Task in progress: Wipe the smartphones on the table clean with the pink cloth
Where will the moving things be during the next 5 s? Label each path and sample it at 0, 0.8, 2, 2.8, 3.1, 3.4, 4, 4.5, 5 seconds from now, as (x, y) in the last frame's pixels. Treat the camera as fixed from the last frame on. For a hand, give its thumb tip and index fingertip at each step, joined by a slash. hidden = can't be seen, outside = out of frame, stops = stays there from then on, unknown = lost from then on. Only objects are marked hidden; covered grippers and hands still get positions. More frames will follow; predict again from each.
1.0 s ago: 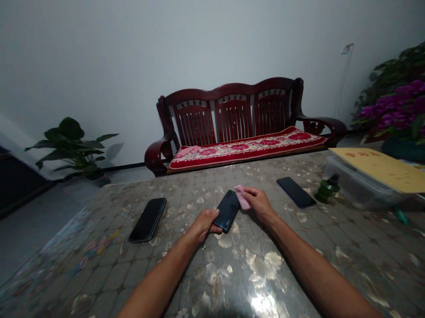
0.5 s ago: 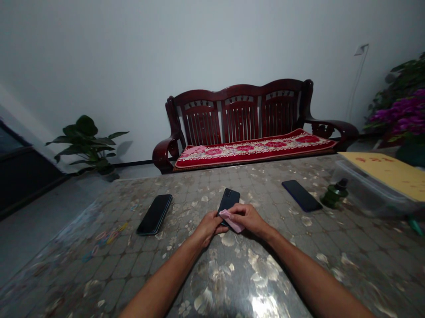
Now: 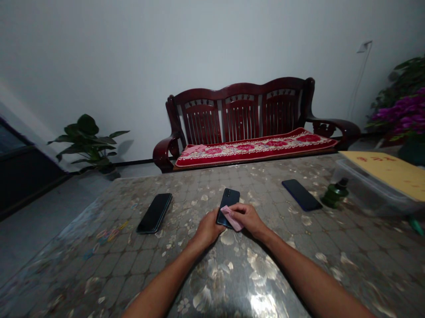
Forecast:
pink cloth: (232, 218) (232, 212) (235, 196) (239, 197) (237, 191) (240, 193) (236, 198) (238, 193) (235, 197)
right hand: (228, 213)/(226, 211) (231, 207)/(230, 203) (238, 199)/(235, 200) (243, 199)/(239, 200) (241, 193)/(237, 195) (245, 196)/(239, 198) (238, 201)/(235, 202) (242, 196)/(237, 197) (238, 200)/(234, 202)

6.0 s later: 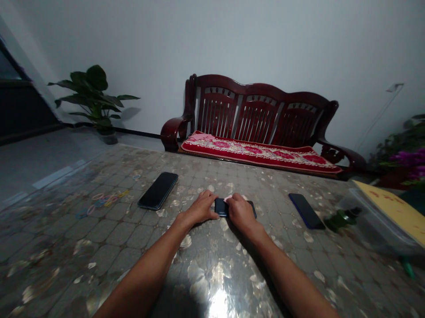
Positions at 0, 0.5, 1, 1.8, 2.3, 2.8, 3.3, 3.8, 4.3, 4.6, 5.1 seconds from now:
pink cloth: (228, 199) (229, 198) (225, 197) (223, 196) (220, 198) (221, 208) (239, 205) (246, 204) (233, 187) (242, 187) (239, 193)
left hand: (217, 218)/(220, 202) (216, 217)/(219, 201) (217, 217)/(220, 201) (217, 217)/(219, 201) (217, 218)/(220, 202) (216, 217)/(219, 202) (217, 217)/(220, 201) (217, 217)/(220, 202) (225, 223)/(219, 213) (226, 220)/(229, 215) (227, 222)/(229, 219)
right hand: (231, 204)/(226, 202) (230, 204)/(225, 203) (228, 204)/(222, 203) (227, 202)/(221, 202) (225, 203)/(219, 203) (224, 213)/(218, 214) (241, 212)/(234, 210) (249, 210)/(242, 208) (239, 191)/(233, 190) (245, 189)/(241, 189) (243, 197)/(237, 198)

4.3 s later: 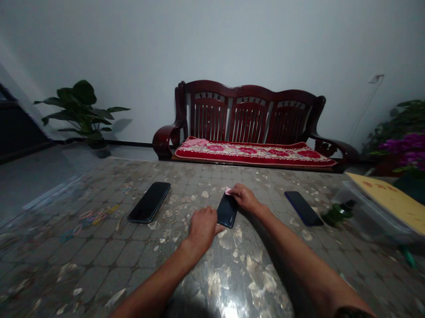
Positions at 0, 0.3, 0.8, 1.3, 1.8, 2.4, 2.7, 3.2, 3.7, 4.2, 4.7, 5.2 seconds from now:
pink cloth: (228, 191) (237, 190) (234, 196) (235, 194) (235, 192) (235, 198) (235, 208) (236, 210) (236, 199) (234, 193) (237, 199) (238, 203)
left hand: (221, 229)/(215, 219) (222, 226)/(225, 221) (223, 228)/(226, 224) (226, 226)/(227, 225) stops
right hand: (234, 194)/(228, 194) (241, 191)/(236, 192) (239, 200)/(233, 201) (240, 200)/(234, 201) (240, 197)/(234, 198) (240, 203)/(233, 204) (241, 212)/(234, 215) (242, 214)/(235, 217) (241, 203)/(234, 204) (237, 195)/(233, 195) (240, 201)/(235, 199) (241, 208)/(234, 206)

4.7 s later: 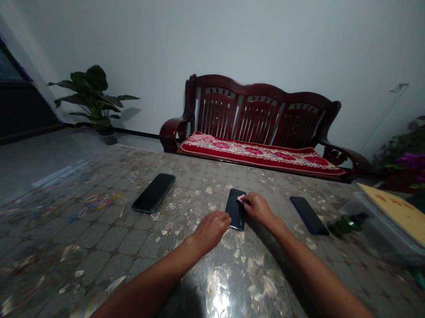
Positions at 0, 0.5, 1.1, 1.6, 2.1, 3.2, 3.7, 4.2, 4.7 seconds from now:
pink cloth: (241, 199) (241, 203) (239, 202) (239, 210) (241, 217) (248, 203) (245, 208) (243, 207) (245, 204)
left hand: (227, 225)/(229, 225) (228, 226)/(229, 226) (228, 226)/(229, 227) (228, 226)/(229, 226) (233, 230)/(232, 230) (220, 207)/(227, 189) (225, 217)/(220, 201) (216, 221)/(220, 202) (217, 221)/(220, 202)
right hand: (244, 201)/(238, 199) (244, 208)/(237, 205) (243, 208)/(236, 207) (243, 216)/(235, 215) (247, 224)/(241, 225) (252, 209)/(245, 208) (250, 213)/(242, 210) (248, 214)/(240, 210) (251, 210)/(242, 205)

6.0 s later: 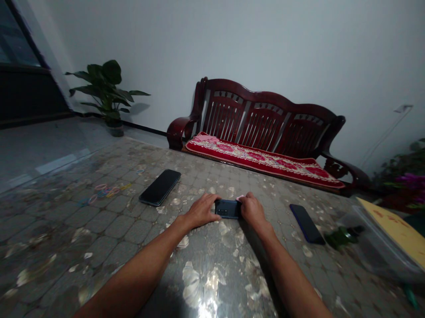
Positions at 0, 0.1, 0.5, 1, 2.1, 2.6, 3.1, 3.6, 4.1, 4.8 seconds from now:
pink cloth: (240, 198) (235, 198) (246, 199) (255, 212) (235, 213) (230, 208) (234, 208) (230, 207) (227, 205) (223, 200)
left hand: (218, 218)/(221, 202) (218, 218)/(221, 202) (217, 217)/(220, 204) (218, 217)/(220, 204) (216, 216)/(220, 201) (216, 216)/(220, 201) (217, 217)/(221, 199) (217, 219)/(222, 197) (218, 220)/(222, 196) (218, 220)/(222, 193)
right hand: (242, 204)/(236, 200) (239, 204)/(232, 200) (249, 204)/(243, 202) (258, 218)/(253, 216) (235, 221)/(230, 218) (231, 216)/(227, 213) (238, 213)/(230, 212) (234, 210)/(226, 211) (234, 210)/(226, 209) (227, 206)/(220, 204)

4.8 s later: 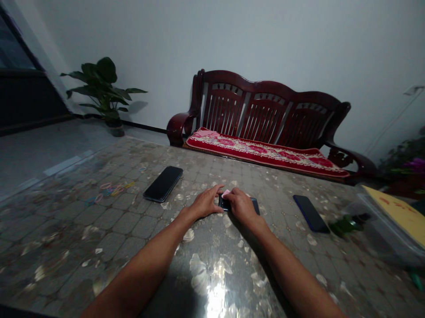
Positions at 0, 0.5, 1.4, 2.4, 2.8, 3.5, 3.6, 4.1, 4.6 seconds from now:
pink cloth: (226, 193) (224, 194) (254, 200) (244, 208) (233, 206) (250, 205) (244, 205) (247, 199) (242, 198)
left hand: (222, 213)/(225, 187) (221, 213)/(225, 185) (220, 211)/(224, 192) (220, 209)/(225, 192) (220, 209)/(224, 192) (220, 209)/(224, 192) (220, 209)/(224, 192) (220, 208)/(224, 195) (222, 210)/(225, 197)
right hand: (230, 199)/(223, 198) (229, 200)/(222, 199) (257, 205)/(249, 202) (248, 213)/(240, 213) (235, 212)/(230, 211) (255, 212)/(246, 209) (251, 212)/(242, 208) (252, 206)/(243, 201) (246, 204)/(239, 201)

